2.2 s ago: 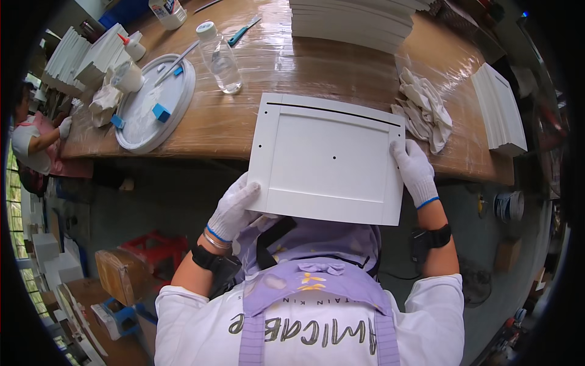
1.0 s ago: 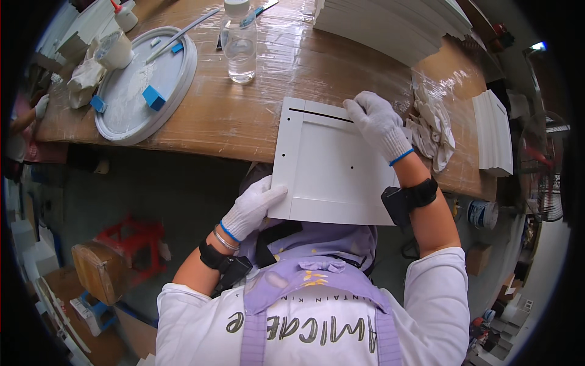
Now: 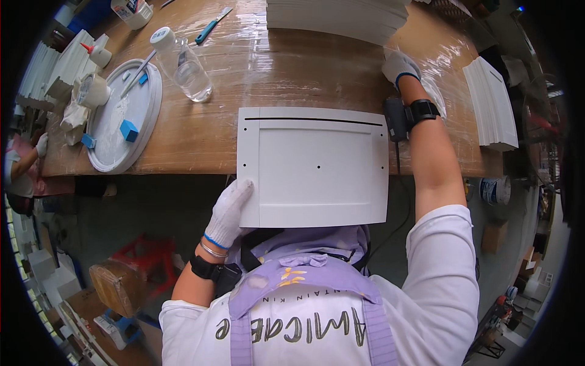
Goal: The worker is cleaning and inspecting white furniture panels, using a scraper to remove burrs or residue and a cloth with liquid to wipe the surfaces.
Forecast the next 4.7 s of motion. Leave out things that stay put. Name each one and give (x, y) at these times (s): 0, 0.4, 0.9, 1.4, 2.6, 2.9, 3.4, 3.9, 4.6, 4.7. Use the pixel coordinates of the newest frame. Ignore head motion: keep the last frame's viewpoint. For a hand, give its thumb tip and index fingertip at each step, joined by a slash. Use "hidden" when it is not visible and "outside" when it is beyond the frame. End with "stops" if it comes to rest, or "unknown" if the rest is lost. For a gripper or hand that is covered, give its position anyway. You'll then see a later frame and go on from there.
white furniture panel with groove: (316, 167) (320, 167) (317, 164) (327, 165) (333, 164) (332, 163) (316, 180) (309, 175) stops
metal scraper blade: (392, 61) (395, 57) (371, 124) (350, 113) (271, 117) (261, 120) (306, 137) (283, 137) stops
left hand: (247, 182)/(258, 178) (248, 179)/(263, 176) (245, 169)/(260, 172) (262, 181)/(279, 178) (272, 181)/(282, 183) (272, 180)/(280, 182) (250, 186)/(265, 185) stops
right hand: (388, 71)/(392, 65) (393, 64)/(396, 62) (376, 135)/(373, 127) (356, 131)/(356, 126) (287, 131)/(290, 125) (272, 130)/(273, 121) (324, 139)/(319, 132) (302, 140)/(300, 135) stops

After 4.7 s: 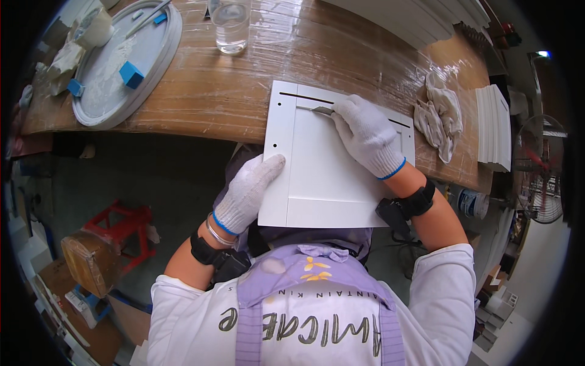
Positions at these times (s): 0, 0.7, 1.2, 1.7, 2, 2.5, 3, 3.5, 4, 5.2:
white furniture panel with groove: (346, 157) (346, 158) (346, 159) (344, 159) (343, 158) (340, 162) (338, 167) (337, 165) (346, 178) (345, 166)
metal scraper blade: (324, 111) (329, 113) (315, 109) (310, 109) (310, 110) (324, 118) (313, 121) (313, 123) (363, 117) (270, 113)
left hand: (280, 159)/(294, 160) (279, 159)/(294, 158) (280, 158)/(295, 160) (281, 160)/(295, 161) (279, 161)/(292, 161) (277, 166)/(291, 166) (279, 178)/(291, 178) (279, 178)/(291, 176) (274, 197)/(285, 198) (288, 186)/(295, 179)
right hand: (338, 118)/(339, 113) (341, 118)/(340, 114) (328, 115)/(330, 112) (325, 116)/(326, 112) (326, 116)/(324, 112) (340, 124)/(337, 118) (329, 130)/(327, 121) (331, 134)/(323, 121) (372, 124)/(365, 115) (295, 119)/(280, 110)

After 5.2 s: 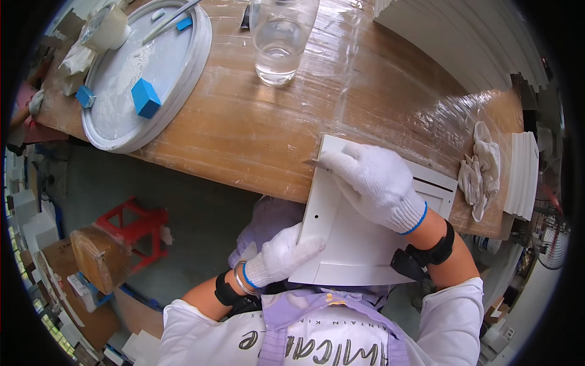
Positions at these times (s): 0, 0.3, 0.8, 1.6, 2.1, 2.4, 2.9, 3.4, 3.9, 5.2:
white furniture panel with groove: (384, 225) (384, 216) (386, 211) (388, 211) (389, 208) (392, 207) (395, 205) (400, 188) (395, 187) (408, 195)
metal scraper blade: (314, 164) (318, 145) (296, 230) hidden hidden (283, 261) (427, 244) (413, 229) (446, 225) (346, 252)
left hand: (322, 242)/(329, 229) (323, 230)/(327, 222) (250, 209)/(326, 216) (239, 212)/(322, 206) (240, 210)/(324, 205) (238, 212)/(324, 204) (298, 201)/(322, 194) (331, 230)/(339, 215) (331, 230)/(337, 219) (339, 223)/(355, 210)
right hand: (343, 175)/(327, 162) (347, 149)/(338, 138) (332, 240)/(313, 225) (328, 257)/(301, 241) (325, 251)/(307, 229) (317, 269)/(288, 256) (425, 256)/(434, 240) (413, 242)/(421, 226) (444, 237)/(453, 224) (358, 272)/(355, 251)

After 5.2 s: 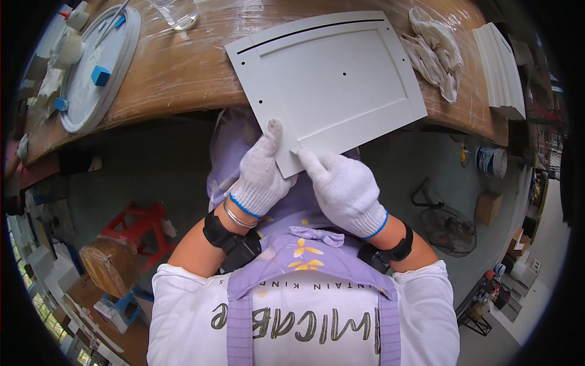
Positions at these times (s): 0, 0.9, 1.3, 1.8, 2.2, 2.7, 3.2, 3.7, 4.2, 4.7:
white furniture panel with groove: (340, 76) (337, 75) (340, 75) (329, 77) (292, 76) (287, 81) (289, 79) stops
metal scraper blade: (295, 153) (311, 164) (308, 167) (432, 92) (395, 79) (372, 75) (359, 101) (358, 116) (353, 133) (365, 119)
left hand: (270, 118)/(293, 110) (263, 117)/(288, 109) (266, 116)/(289, 109) (248, 117)/(268, 111) (214, 75)/(195, 66) (230, 46)/(225, 21) stops
right hand: (318, 174)/(304, 149) (339, 185)/(316, 160) (335, 183)/(313, 159) (432, 101)/(436, 90) (408, 91)/(405, 76) (392, 97)/(375, 77) (380, 119)/(364, 102) (380, 135)/(364, 115) (376, 148)/(359, 132) (380, 140)/(370, 116)

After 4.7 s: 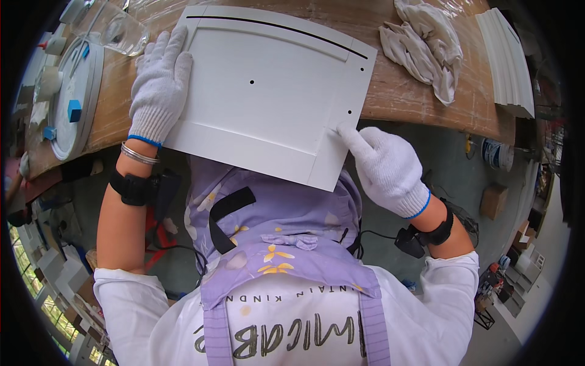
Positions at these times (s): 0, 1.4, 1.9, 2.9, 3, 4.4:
white furniture panel with groove: (253, 83) hidden (251, 89) (287, 76) (285, 76) (275, 78)
metal scraper blade: (335, 131) (373, 47) (338, 117) (396, 100) (398, 104) hidden
right hand: (354, 154)/(340, 128) (381, 59)/(372, 43) (360, 133)/(344, 115) (397, 107)/(386, 95) (401, 113)/(391, 101) (341, 143)/(341, 129)

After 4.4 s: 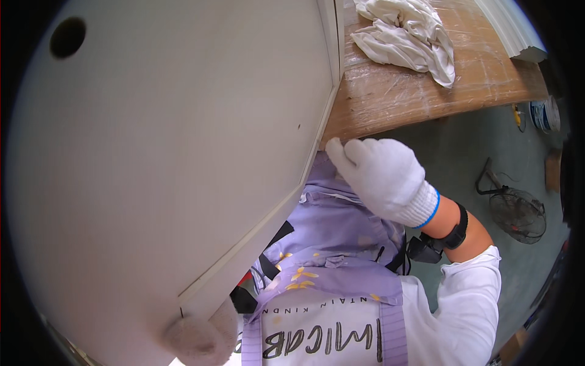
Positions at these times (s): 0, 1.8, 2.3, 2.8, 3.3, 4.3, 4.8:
white furniture panel with groove: (261, 133) (272, 127) (267, 123) (249, 112) (234, 104) (271, 148) (272, 148)
metal scraper blade: hidden hidden (350, 149) (330, 121) (345, 108) (362, 111) (361, 111)
left hand: (173, 252)/(134, 261) (167, 254)/(130, 263) (164, 246)/(127, 250) unknown
right hand: (348, 165)/(346, 153) (345, 194)/(328, 177) (351, 162)/(338, 161) (340, 128)/(330, 129) (356, 104)/(344, 102) (377, 119)/(372, 107) (377, 115)/(371, 105)

